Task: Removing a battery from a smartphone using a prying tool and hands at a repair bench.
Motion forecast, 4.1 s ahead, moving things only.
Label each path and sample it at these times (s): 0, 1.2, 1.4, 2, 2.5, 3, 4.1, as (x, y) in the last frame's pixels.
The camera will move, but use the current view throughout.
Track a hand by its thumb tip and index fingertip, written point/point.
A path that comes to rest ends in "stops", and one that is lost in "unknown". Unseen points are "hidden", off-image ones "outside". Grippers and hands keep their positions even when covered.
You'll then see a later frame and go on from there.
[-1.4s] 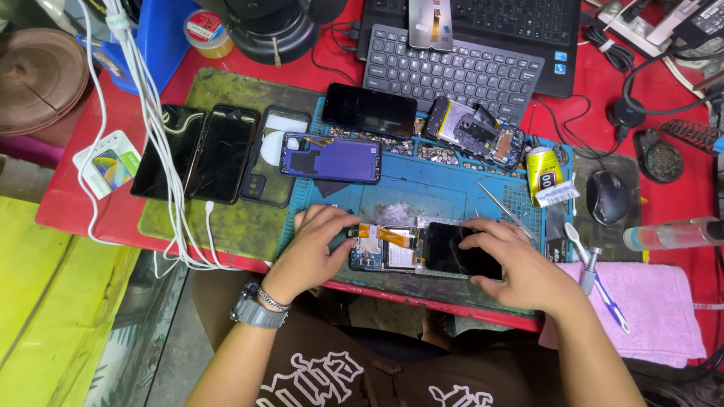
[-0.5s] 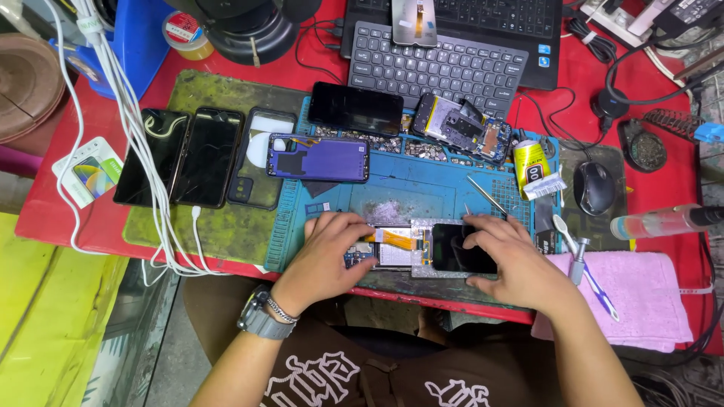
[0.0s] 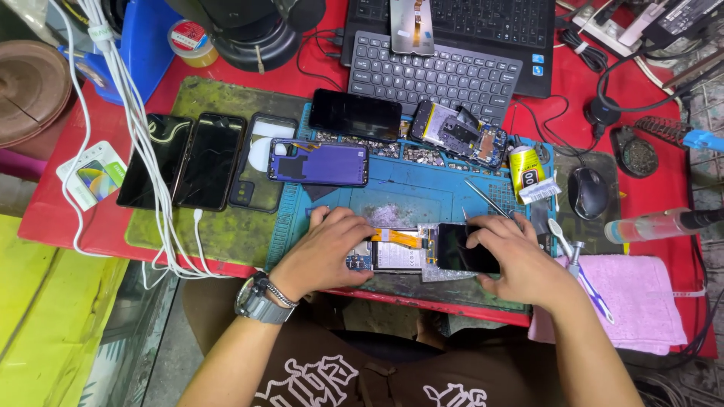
phone screen with orange flex cable on bubble wrap: (484, 250) (465, 256) (472, 258) (478, 255) (468, 250) (479, 251) (477, 253)
right hand: (481, 282)/(473, 252) (459, 287)/(454, 258) (465, 287)/(460, 256) (474, 283)/(466, 256) (460, 278)/(455, 253) (472, 277)/(467, 253) (462, 285)/(459, 252)

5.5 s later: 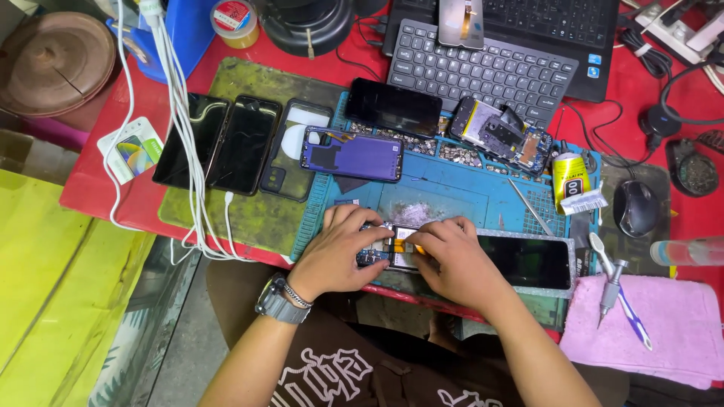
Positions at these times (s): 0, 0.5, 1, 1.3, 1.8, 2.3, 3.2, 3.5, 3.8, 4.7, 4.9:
opened smartphone body with battery: (399, 249) (395, 248) (395, 248) (396, 248) (397, 249) (395, 250) (393, 250) (390, 250) stops
left hand: (384, 264)/(387, 238) (382, 258)/(379, 237) (383, 254)/(379, 243) (382, 254)/(383, 246) (383, 254)/(385, 246) (381, 267)/(386, 244) (381, 265)/(385, 243) (382, 265)/(386, 244) (380, 265)/(383, 247) (376, 265)/(375, 247) (377, 266)/(375, 248)
right hand: (415, 260)/(410, 247) (411, 249)/(396, 244) (415, 251)/(397, 247) (414, 249)/(397, 245) (410, 249)/(396, 241) (410, 249)/(395, 240) (406, 246)/(392, 240) (400, 248)/(396, 239) (396, 248)/(397, 245) (407, 246)/(391, 245) (406, 247)/(392, 243)

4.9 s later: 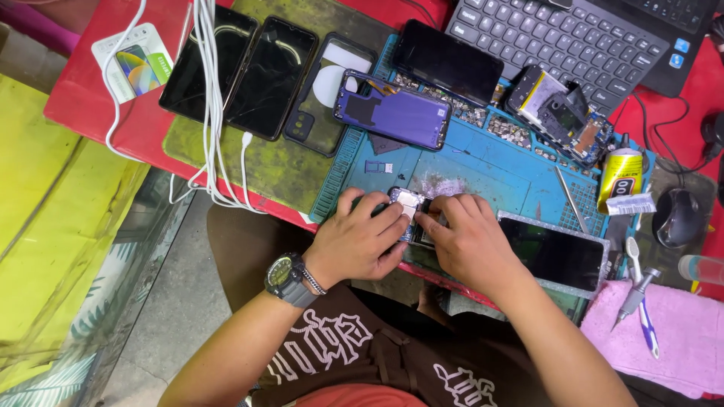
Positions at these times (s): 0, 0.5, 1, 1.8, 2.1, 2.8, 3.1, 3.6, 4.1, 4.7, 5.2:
right hand: (437, 225)/(421, 218) (422, 223)/(420, 217) (426, 215)/(421, 212) (424, 216)/(418, 214) (424, 216)/(417, 216) (424, 221)/(418, 219) (423, 227)/(418, 221) (425, 236)/(416, 217) (429, 234)/(414, 217) (446, 230)/(421, 211) (444, 224)/(418, 211)

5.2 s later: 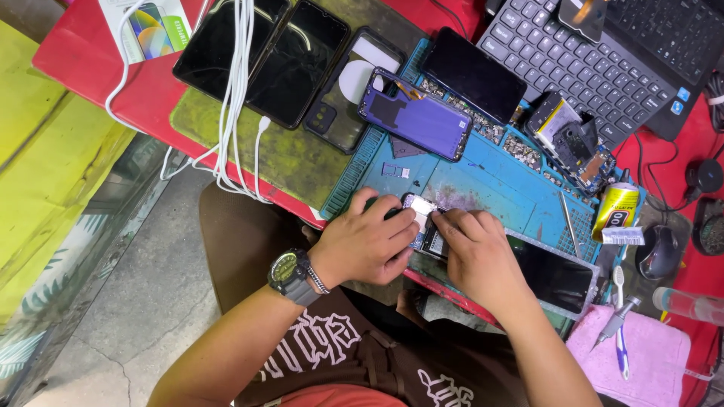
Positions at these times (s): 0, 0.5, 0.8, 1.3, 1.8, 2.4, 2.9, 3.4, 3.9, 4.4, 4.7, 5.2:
right hand: (456, 237)/(432, 220) (456, 235)/(430, 219) (455, 236)/(431, 221) (449, 234)/(435, 219) (443, 231)/(439, 225) (452, 230)/(433, 222) (434, 232)/(437, 230) (452, 240)/(434, 221) (453, 239)/(433, 220) (454, 237)/(432, 218) (452, 236)/(432, 220) (445, 240)/(433, 219)

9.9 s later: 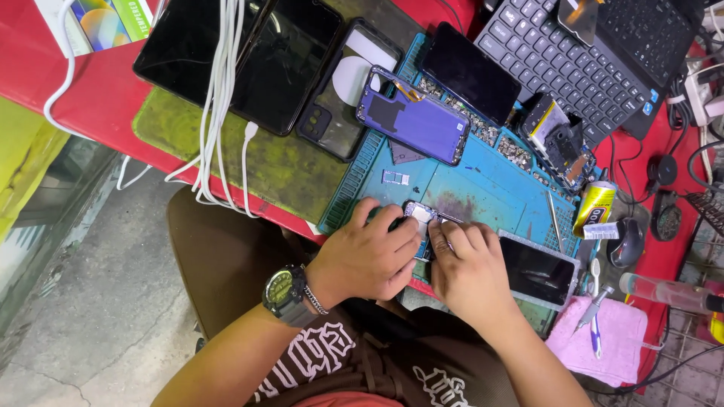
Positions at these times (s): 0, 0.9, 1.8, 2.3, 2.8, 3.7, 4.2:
opened smartphone body with battery: (425, 237) (403, 215) stops
left hand: (411, 256)/(412, 239) (390, 238)/(397, 223) (386, 238)/(389, 231) stops
right hand: (447, 252)/(431, 226) (427, 223)/(426, 221) (424, 225)/(422, 218) (423, 223)/(419, 219) (422, 233)/(418, 218) (442, 233)/(421, 218) (438, 231)/(421, 215)

